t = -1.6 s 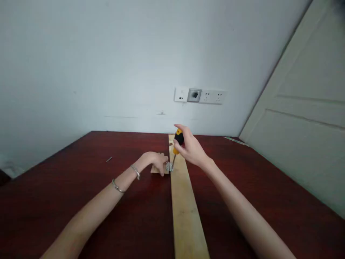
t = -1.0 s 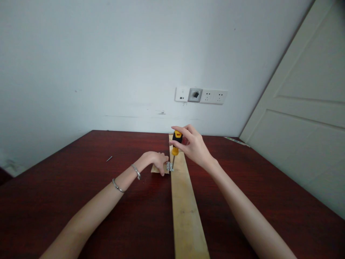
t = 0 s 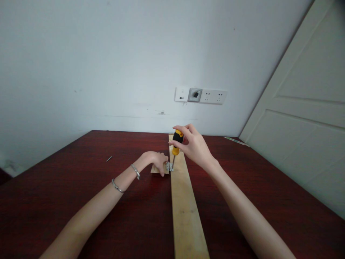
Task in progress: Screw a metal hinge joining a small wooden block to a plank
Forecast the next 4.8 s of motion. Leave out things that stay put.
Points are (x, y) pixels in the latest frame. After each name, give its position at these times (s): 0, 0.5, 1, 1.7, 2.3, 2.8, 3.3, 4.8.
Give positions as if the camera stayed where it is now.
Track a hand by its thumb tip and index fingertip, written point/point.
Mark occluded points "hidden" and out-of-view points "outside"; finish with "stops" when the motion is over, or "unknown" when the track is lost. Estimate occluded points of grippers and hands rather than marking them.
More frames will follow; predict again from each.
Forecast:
yellow and black screwdriver: (176, 150) (176, 150) (175, 150) (176, 150) (178, 146) (196, 152) (195, 162) (192, 166)
silver screw: hidden hidden hidden hidden (172, 169) hidden hidden (149, 154)
left hand: (163, 179)/(167, 165) (163, 179)/(167, 165) (163, 179)/(167, 165) (163, 178)/(167, 165) (165, 174)/(169, 161) (170, 171)/(171, 169) (170, 171)/(171, 169) (147, 153)/(147, 153)
right hand: (175, 141)/(174, 128) (175, 143)/(173, 127) (173, 143)/(172, 127) (175, 141)/(173, 128) (180, 136)/(181, 120) (193, 136)/(193, 131) (188, 149)/(189, 147) (185, 154)/(185, 149)

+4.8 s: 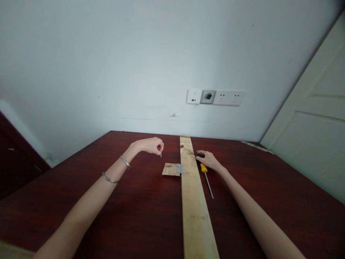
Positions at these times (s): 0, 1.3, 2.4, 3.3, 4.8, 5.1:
yellow and black screwdriver: (204, 170) (205, 170) (205, 168) (188, 142) (185, 146) (183, 147)
silver screw: (161, 155) hidden (114, 162) stops
right hand: (197, 157)/(196, 152) (196, 157)/(195, 153) (199, 156)/(197, 151) (191, 129)/(196, 116) (186, 134)/(188, 120) (184, 136)/(186, 122)

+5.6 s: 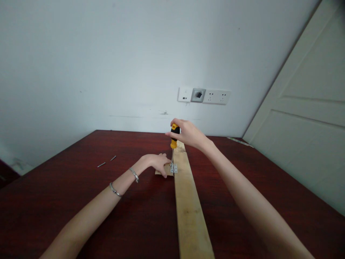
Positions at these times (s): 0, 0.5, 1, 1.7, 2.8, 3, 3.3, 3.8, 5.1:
yellow and black screwdriver: (174, 145) (175, 146) (175, 147) (186, 135) (198, 166) stops
left hand: (166, 179)/(171, 167) (167, 180)/(171, 167) (167, 180)/(171, 167) (166, 181)/(172, 165) (169, 167)/(169, 165) (170, 166)/(170, 166) (171, 167)/(171, 167) (170, 168)/(171, 168) (170, 162)/(171, 160)
right hand: (170, 133)/(170, 127) (170, 136)/(168, 126) (170, 136)/(169, 127) (187, 120)/(190, 114) (191, 152)/(190, 148) stops

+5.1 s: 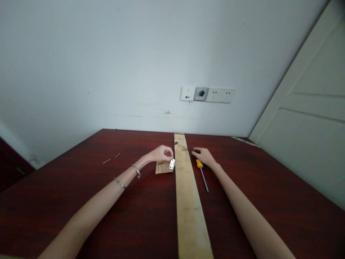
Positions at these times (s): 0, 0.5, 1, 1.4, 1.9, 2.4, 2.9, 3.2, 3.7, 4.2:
yellow and black screwdriver: (200, 165) (200, 165) (201, 165) (201, 166) (201, 165) (200, 164) (199, 164) (202, 160) (187, 142) (179, 147)
silver screw: (172, 159) (172, 158) (140, 159) (120, 159) (100, 159) stops
left hand: (171, 160)/(172, 158) (172, 159)/(172, 157) (145, 148)/(146, 147) (103, 155)/(103, 155) (102, 158)/(101, 159) (129, 159)/(128, 155) (166, 178)/(169, 161) (166, 177)/(169, 163) stops
right hand: (193, 152)/(193, 149) (193, 152)/(193, 149) (193, 152)/(193, 150) (193, 153)/(193, 151) (193, 153)/(193, 151) (193, 152)/(194, 151) (193, 151)/(193, 149) (198, 145)/(197, 143) (190, 129)/(196, 115) (178, 137)/(184, 121)

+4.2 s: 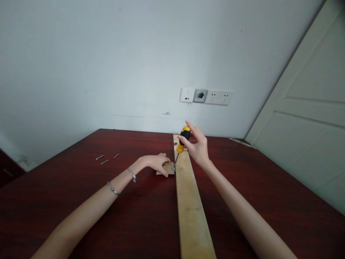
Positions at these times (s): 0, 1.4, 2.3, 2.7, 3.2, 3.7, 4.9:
right hand: (180, 137)/(186, 121) (176, 135)/(176, 125) (171, 140)/(167, 131) (172, 141)/(166, 130) (171, 140)/(166, 131) (172, 141)/(168, 130) (172, 140)/(169, 130)

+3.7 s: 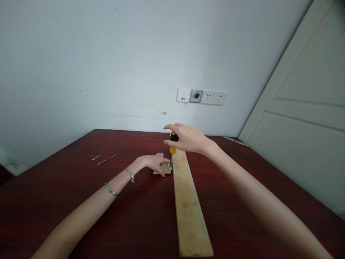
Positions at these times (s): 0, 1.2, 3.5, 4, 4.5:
yellow and black screwdriver: (173, 150) (173, 149) (172, 145) (186, 141) (190, 155)
silver screw: hidden hidden hidden (169, 164) (166, 157)
right hand: (169, 140)/(165, 129) (169, 139)/(166, 129) (172, 134)/(166, 121) (186, 128)/(187, 116) (184, 141)/(184, 142)

